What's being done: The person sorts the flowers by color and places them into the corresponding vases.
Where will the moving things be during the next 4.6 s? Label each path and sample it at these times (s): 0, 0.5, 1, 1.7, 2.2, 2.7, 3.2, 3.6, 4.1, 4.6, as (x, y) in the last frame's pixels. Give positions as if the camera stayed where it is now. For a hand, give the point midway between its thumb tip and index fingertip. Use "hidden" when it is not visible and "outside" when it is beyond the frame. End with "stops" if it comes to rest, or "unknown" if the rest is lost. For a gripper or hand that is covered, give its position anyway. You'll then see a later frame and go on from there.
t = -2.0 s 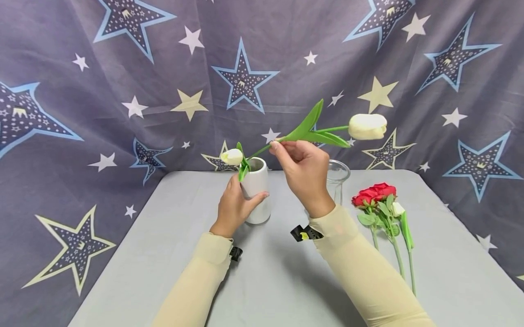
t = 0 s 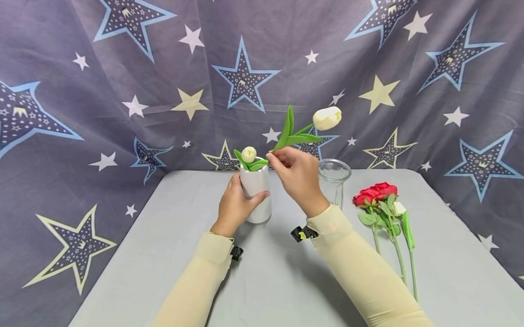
white tulip with green leaves: (299, 133) (294, 139) (289, 145) (287, 149) (281, 144) (277, 145) (285, 146) stops
right hand: (262, 155) (262, 159) (261, 161) (258, 166) (259, 166) (254, 166) (253, 162) (265, 169) (271, 162) (301, 160)

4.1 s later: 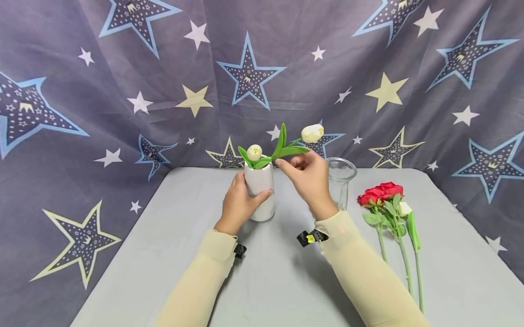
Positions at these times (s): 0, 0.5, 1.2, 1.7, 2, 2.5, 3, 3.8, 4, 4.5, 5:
right hand: (276, 160) (306, 158) (327, 178) (337, 190) (348, 196) (368, 205) (384, 210) (402, 222) (404, 227) (405, 232) (404, 234)

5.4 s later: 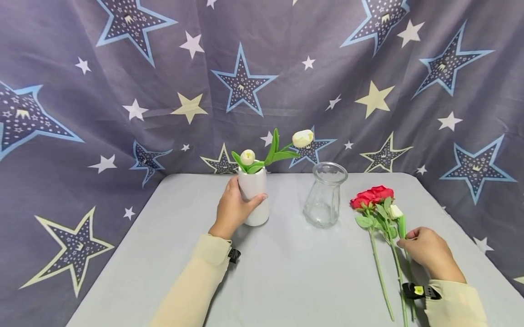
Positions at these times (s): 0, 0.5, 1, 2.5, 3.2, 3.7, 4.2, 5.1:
white tulip with folded leaves: (403, 238) (403, 238) (409, 242) (408, 221) (408, 206) (406, 193) (405, 188) (397, 170)
right hand: (395, 239) (398, 244) (403, 257) (398, 236) (395, 218) (390, 209) (389, 202) (382, 190)

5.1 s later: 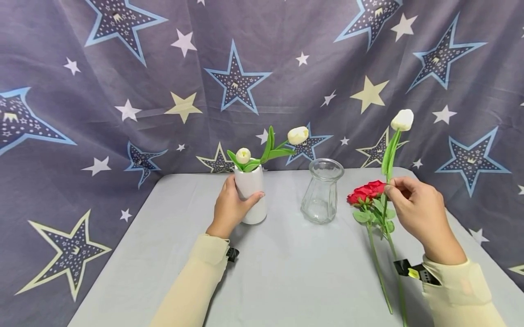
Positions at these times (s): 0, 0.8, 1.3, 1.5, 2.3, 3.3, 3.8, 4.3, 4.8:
white tulip with folded leaves: (390, 167) (380, 152) (372, 144) (369, 142) (353, 134) (325, 129) (317, 124) (299, 119) (285, 118)
right hand: (378, 185) (368, 175) (360, 171) (356, 169) (337, 163) (309, 156) (301, 150) (288, 148) (277, 145)

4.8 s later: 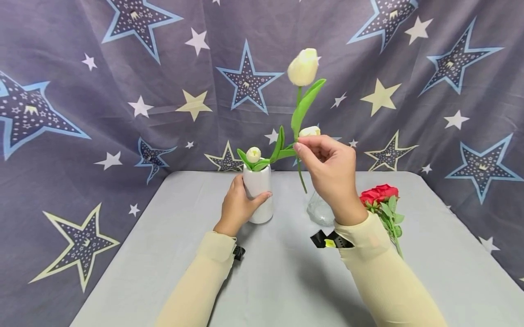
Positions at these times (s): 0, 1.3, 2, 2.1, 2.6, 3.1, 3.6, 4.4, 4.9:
white tulip with folded leaves: (298, 118) (307, 121) (298, 133) (297, 134) (300, 143) (294, 144) (290, 150) (284, 158) (281, 160)
right hand: (288, 144) (275, 140) (270, 148) (269, 150) (269, 151) (267, 157) (265, 161) (259, 166) (260, 167)

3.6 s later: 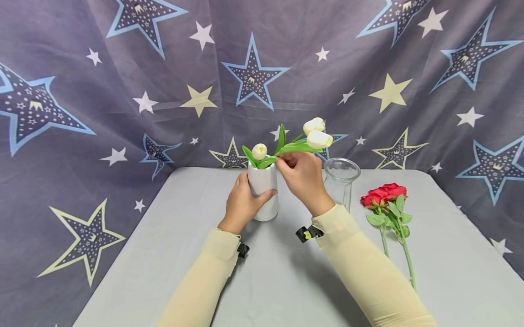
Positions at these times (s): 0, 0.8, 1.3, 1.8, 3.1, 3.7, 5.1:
white tulip with folded leaves: (296, 147) (290, 156) (287, 157) (285, 159) (277, 160) stops
left hand: (256, 181) (256, 181) (256, 181) (256, 180) (256, 192) (264, 228) (323, 186)
right hand: (270, 159) (264, 164) (265, 164) (264, 165) (290, 178) (318, 192) (374, 210)

